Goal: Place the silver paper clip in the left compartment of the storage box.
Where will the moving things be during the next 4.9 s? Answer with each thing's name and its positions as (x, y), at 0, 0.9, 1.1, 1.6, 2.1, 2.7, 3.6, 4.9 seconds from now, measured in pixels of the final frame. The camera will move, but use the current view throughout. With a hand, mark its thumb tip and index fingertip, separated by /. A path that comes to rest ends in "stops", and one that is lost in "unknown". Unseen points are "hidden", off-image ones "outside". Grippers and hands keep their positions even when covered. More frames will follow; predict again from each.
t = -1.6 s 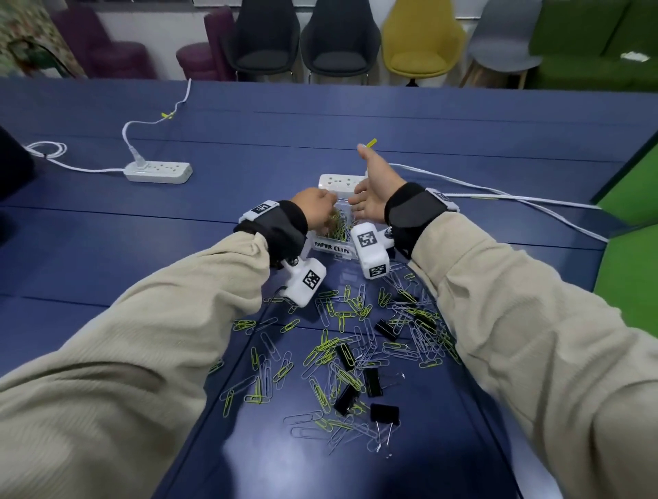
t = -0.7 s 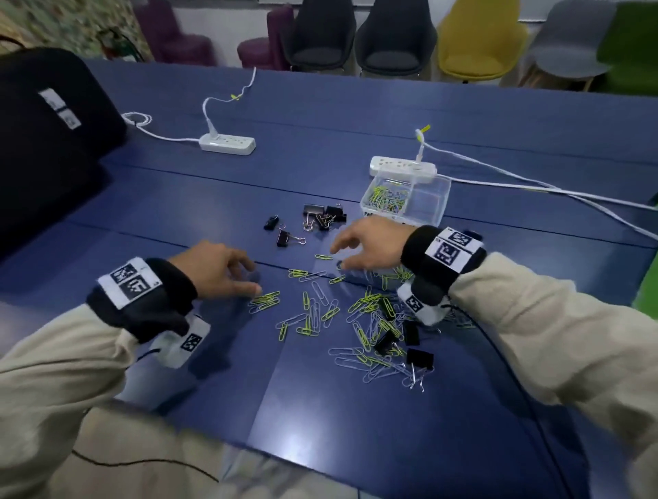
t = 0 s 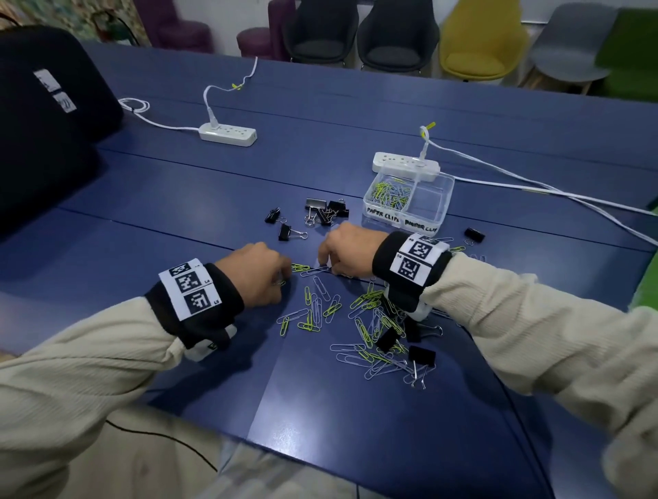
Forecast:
bunch of yellow paper clips: hidden (273, 290) hidden hidden hidden (250, 234) hidden (277, 246)
silver paper clip: (317, 271) (317, 271) (317, 271) (314, 271) (316, 267) (372, 201) hidden hidden
left hand: (274, 284)/(290, 278) (288, 276)/(255, 280) (284, 280)/(266, 275) (276, 275)/(272, 275) (276, 244)/(273, 248) (259, 217)/(260, 228) (309, 258)/(299, 255) (292, 234)/(288, 243)
right hand: (339, 265)/(324, 264) (320, 266)/(322, 259) (316, 272)/(312, 262) (318, 273)/(329, 262) (320, 268)/(330, 256) (361, 196)/(371, 208) (361, 241)/(375, 238) (373, 199)/(378, 206)

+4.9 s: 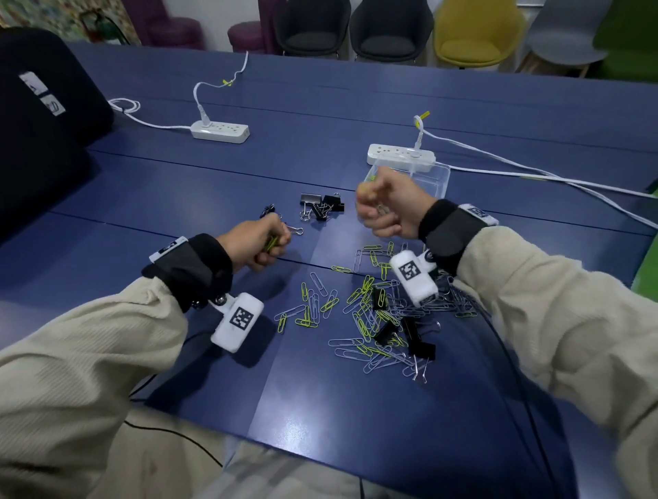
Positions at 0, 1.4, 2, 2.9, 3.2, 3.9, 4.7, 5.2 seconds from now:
bunch of yellow paper clips: (271, 243) hidden (262, 270) (299, 273) hidden hidden (307, 242) (308, 248)
black binder clip: (378, 299) (378, 299) (378, 299) (378, 299) (378, 299) (374, 289) (375, 284) (373, 284)
left hand: (286, 230)/(282, 239) (299, 306)/(276, 305) (280, 274)/(261, 280) (313, 266)/(317, 264) (366, 289)/(360, 276) (369, 291)/(369, 271) (338, 246)/(324, 251) (340, 254)/(325, 253)
right hand: (367, 192)/(372, 198) (313, 300)/(323, 278) (324, 252)/(339, 256) (378, 229)/(393, 228) (384, 253)/(399, 251) (376, 294)/(379, 279) (381, 281)/(373, 278) (376, 286)/(374, 280)

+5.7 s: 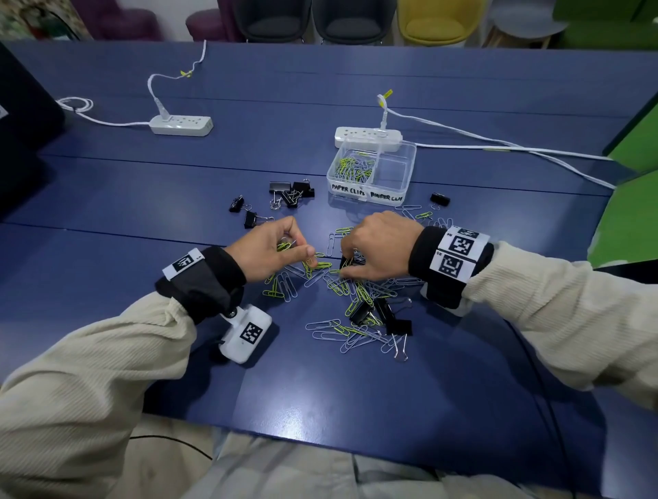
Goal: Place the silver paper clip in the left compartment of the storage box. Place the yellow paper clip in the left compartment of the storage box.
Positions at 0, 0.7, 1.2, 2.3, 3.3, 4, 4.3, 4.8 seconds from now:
bunch of yellow paper clips: (284, 246) (281, 231) (271, 251) (276, 270) hidden hidden hidden hidden
left hand: (317, 251)/(301, 250) (293, 232)/(309, 237) (295, 262)/(273, 269) (293, 283)/(276, 275) (359, 154)/(343, 160) (360, 170)/(352, 145) (342, 157)/(356, 131) (268, 244)/(278, 236)
right hand: (337, 272)/(350, 257) (366, 192)/(367, 204) (333, 223)/(353, 233) (307, 249)/(318, 244) (359, 153)/(369, 146) (392, 70)/(376, 109) (395, 68)/(369, 106) (335, 226)/(333, 218)

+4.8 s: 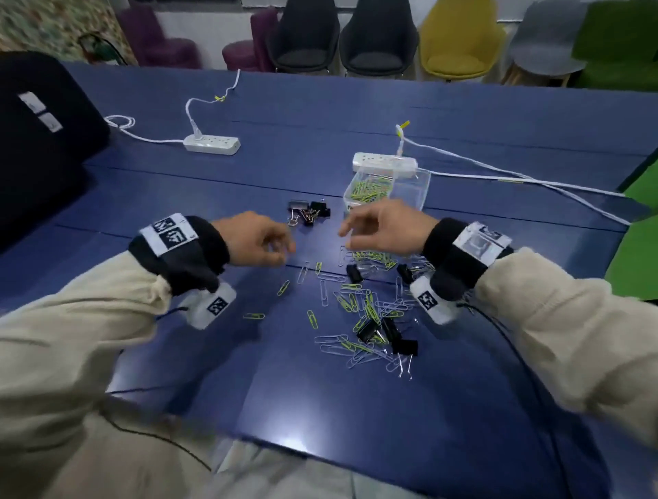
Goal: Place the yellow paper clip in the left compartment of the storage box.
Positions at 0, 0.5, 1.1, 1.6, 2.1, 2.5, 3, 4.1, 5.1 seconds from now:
bunch of yellow and silver paper clips: hidden hidden hidden hidden (350, 280) (402, 259) (409, 268) hidden (426, 283)
left hand: (283, 259)/(292, 252) (260, 318)/(256, 314) (297, 293)/(317, 293) (311, 277)/(309, 281) (325, 302)/(327, 286) (317, 288)/(329, 284) (316, 300)/(309, 297) (325, 271)/(332, 277) (371, 312)/(375, 301)
right hand: (347, 245)/(346, 238) (358, 316)/(346, 303) (346, 299)/(343, 286) (353, 292)/(349, 291) (362, 282)/(347, 276) (402, 255)/(386, 252) (405, 251)/(402, 261) (403, 273)/(408, 277) (405, 255)/(415, 272)

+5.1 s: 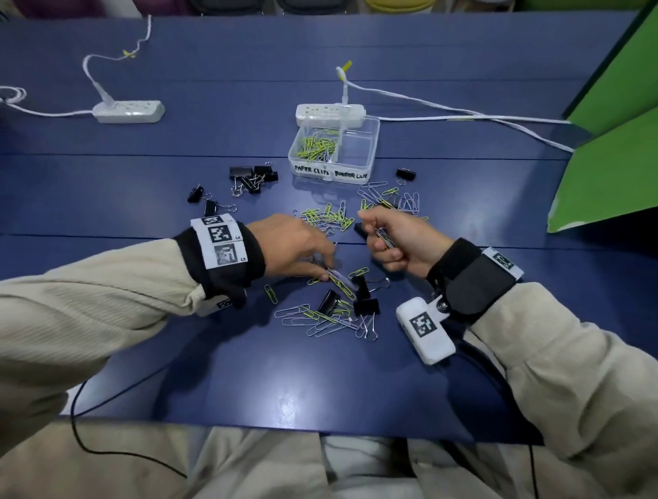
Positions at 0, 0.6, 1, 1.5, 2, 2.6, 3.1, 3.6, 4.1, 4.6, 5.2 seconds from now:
black binder clip: (362, 230) (362, 230) (362, 230) (362, 230) (362, 230) (362, 230) (357, 236) (336, 223) (298, 203) (265, 185) (267, 176)
black binder clip: hidden hidden hidden hidden hidden hidden hidden (386, 191) (394, 169) (444, 164) hidden
bunch of yellow and silver paper clips: (385, 238) (384, 190) (317, 145) (317, 145) (317, 145) hidden hidden hidden hidden hidden hidden
bunch of yellow and silver paper clips: (338, 282) (312, 192) (305, 123) (315, 149) (315, 149) hidden hidden hidden hidden hidden hidden
left hand: (332, 276)/(336, 264) (305, 196)/(298, 191) (304, 128)/(294, 136) (315, 113)/(315, 125) (326, 122)/(327, 129) (360, 218)/(364, 207) (368, 247)/(361, 228) (345, 241)/(346, 220) (276, 185)/(274, 174) (275, 197)/(275, 183) (315, 240)/(316, 223)
right hand: (359, 212)/(371, 229) (364, 156)/(365, 174) (336, 53)/(329, 110) (358, 54)/(344, 90) (369, 53)/(338, 105) (398, 211)/(399, 201) (379, 212)/(390, 210) (375, 212)/(391, 204) (373, 179)/(385, 182) (430, 173)/(437, 175) (377, 209)/(370, 194)

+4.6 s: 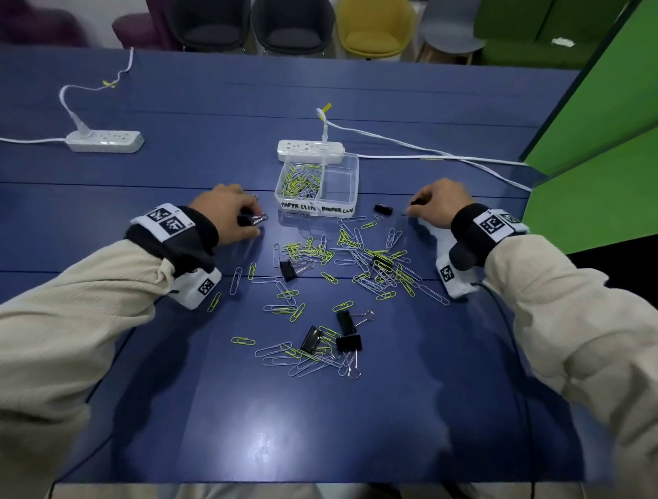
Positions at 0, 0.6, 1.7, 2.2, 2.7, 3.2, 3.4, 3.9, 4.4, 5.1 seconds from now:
black binder clip: (288, 270) (288, 260) (240, 224) stops
black binder clip: (418, 203) hidden (412, 226) (412, 226) (412, 226) (412, 226) (412, 226) (412, 226) (412, 226) hidden
bunch of yellow and silver paper clips: hidden hidden (328, 261) (324, 254) (342, 213) (358, 224) (365, 227) (350, 221) (342, 211) (325, 181)
bunch of yellow and silver paper clips: (306, 252) (306, 252) (290, 270) (290, 263) (296, 266) (284, 252) (285, 241) (222, 229) hidden hidden
left hand: (256, 231)/(256, 216) (297, 275)/(298, 258) (301, 293)/(306, 253) (303, 273)/(305, 253) (303, 270)/(303, 264) (289, 257)/(296, 257) (277, 235)/(280, 236) (239, 209)/(232, 223) (280, 263)/(261, 262) (282, 250)/(270, 251)
right hand: (406, 210)/(412, 211) (357, 244)/(350, 229) (324, 269)/(315, 237) (336, 252)/(332, 250) (345, 222)/(340, 215) (358, 213)/(351, 216) (355, 196)/(361, 217) (338, 209)/(330, 212) (348, 210)/(342, 207) (349, 190)/(344, 187)

